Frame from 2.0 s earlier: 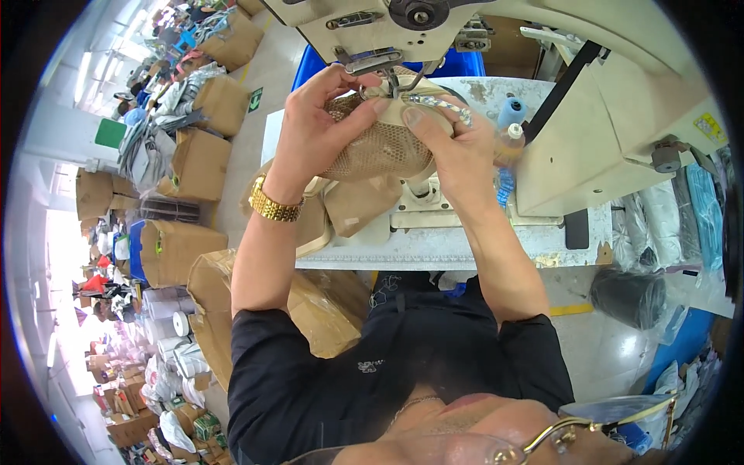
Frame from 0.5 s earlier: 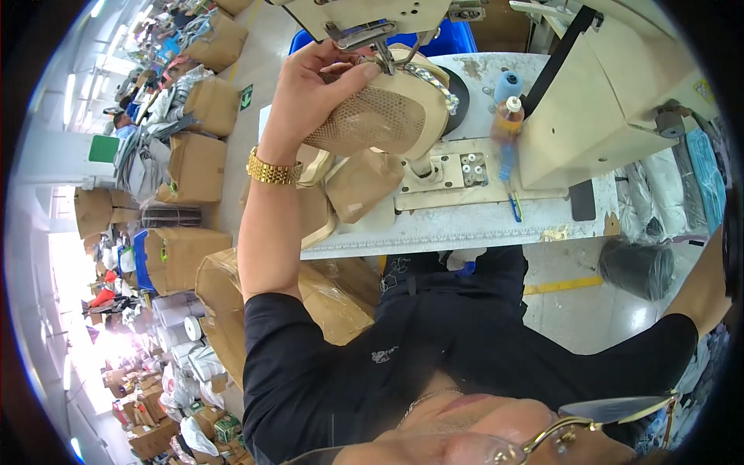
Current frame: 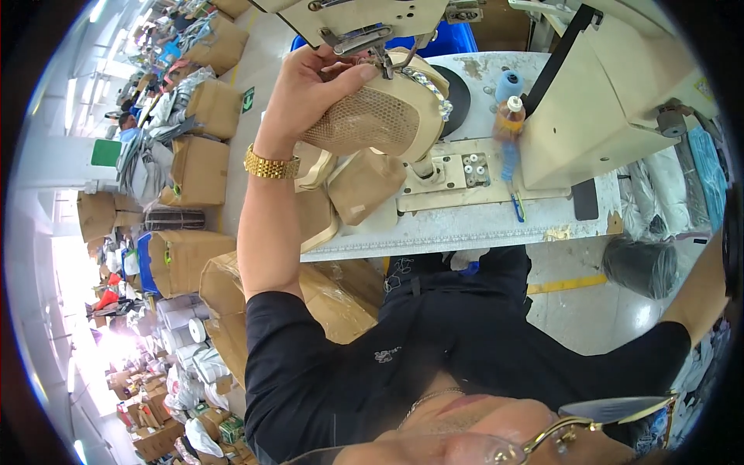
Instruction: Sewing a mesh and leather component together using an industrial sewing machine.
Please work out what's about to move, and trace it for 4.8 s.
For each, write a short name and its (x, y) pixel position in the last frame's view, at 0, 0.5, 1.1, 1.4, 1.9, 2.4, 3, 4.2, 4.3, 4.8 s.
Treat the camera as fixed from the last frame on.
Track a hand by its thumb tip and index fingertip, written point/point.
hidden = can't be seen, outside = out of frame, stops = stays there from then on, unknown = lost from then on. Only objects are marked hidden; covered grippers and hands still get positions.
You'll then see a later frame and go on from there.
tan mesh pouch with cream leather trim: (374, 110) (390, 92) (380, 102) (377, 97) (384, 91) (383, 95) (379, 102) (367, 149) (365, 149) (348, 131)
left hand: (369, 73)/(364, 59) (391, 108)/(381, 90) (392, 104)/(382, 82) (388, 100)/(379, 78) (384, 99)/(379, 71) (381, 84)/(376, 66) (384, 78)/(373, 71) (385, 103)/(383, 77) (385, 102)/(382, 74) (393, 125)/(385, 88)

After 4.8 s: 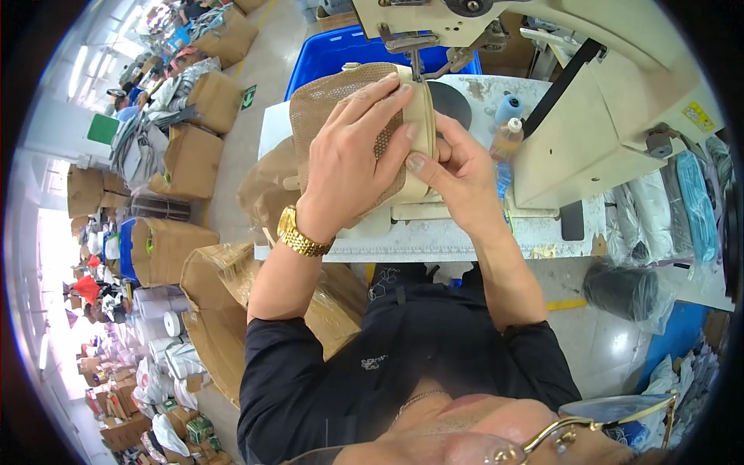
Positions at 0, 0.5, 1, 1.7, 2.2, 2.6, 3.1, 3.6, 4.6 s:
tan mesh pouch with cream leather trim: (366, 128) (361, 113) (367, 113) (370, 112) (376, 117) (377, 126) (364, 143) (354, 148) (383, 151)
left hand: (410, 128)/(407, 92) (404, 130)/(409, 95) (403, 127)/(405, 89) (400, 128)/(408, 97) (399, 113)/(405, 82) (400, 102)/(400, 72) (401, 96)/(400, 72) (394, 87)/(408, 68) (404, 90)/(405, 68)
right hand: (412, 157)/(413, 110) (413, 144)/(409, 110) (421, 139)/(407, 116) (416, 134)/(407, 130) (417, 117)/(406, 116) (413, 111)/(404, 110) (408, 110)/(402, 114) (406, 105)/(403, 119) (412, 113)/(421, 114)

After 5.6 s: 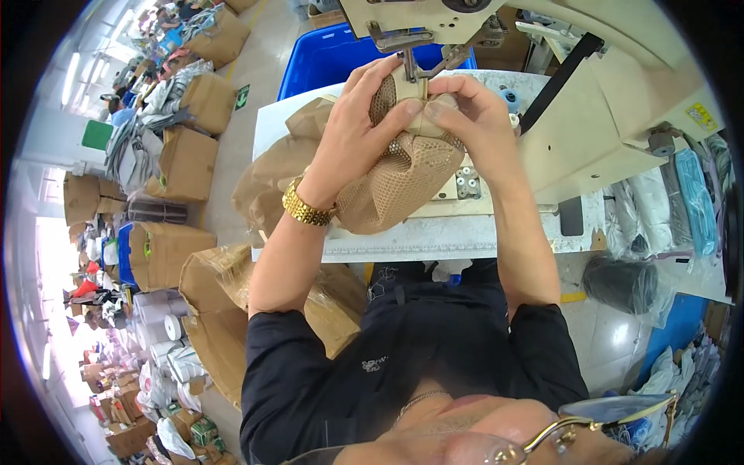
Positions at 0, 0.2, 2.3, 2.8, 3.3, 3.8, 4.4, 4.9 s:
tan mesh pouch with cream leather trim: (401, 157) (397, 156) (451, 238) (395, 242) (428, 28) (333, 169) hidden hidden
tan mesh pouch with cream leather trim: (362, 197) (362, 197) (362, 197) (362, 197) (362, 197) (367, 187) (371, 180) (374, 198)
left hand: (417, 107)/(396, 59) (413, 99)/(396, 58) (436, 206)/(437, 197) (390, 199)/(390, 191) (417, 34)/(435, 22) (321, 108)/(328, 100) (363, 155)/(364, 142) (365, 175)/(359, 167)

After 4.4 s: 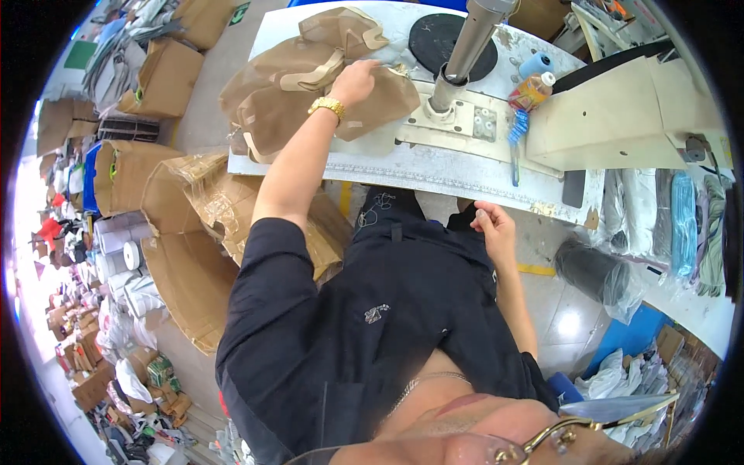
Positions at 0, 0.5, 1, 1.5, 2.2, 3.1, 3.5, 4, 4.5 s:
tan mesh pouch with cream leather trim: (378, 102) (379, 121) (404, 191) (406, 224) (423, 180) (428, 205) (435, 225) (460, 101) (469, 66)
left hand: (376, 75)/(379, 63) (376, 94)/(370, 86) (380, 184)/(385, 166) (416, 208)/(438, 197) (402, 200)/(408, 192) (424, 198)/(427, 194) (452, 218)/(453, 199) (462, 82)/(447, 55) (470, 21)/outside
right hand: (478, 211)/(474, 204) (452, 202)/(450, 195) (431, 199)/(461, 155) (440, 250)/(453, 180) (472, 188)/(462, 187) (465, 193)/(460, 186) (464, 166)/(449, 136) (498, 26)/(491, 38) outside

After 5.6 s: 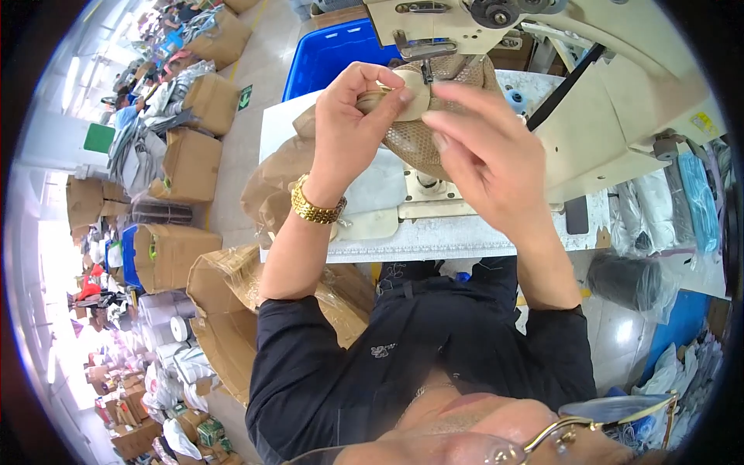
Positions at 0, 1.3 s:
left hand: (409, 93)/(399, 87) (407, 79)/(392, 71)
right hand: (449, 129)/(444, 112) (446, 98)/(445, 85)

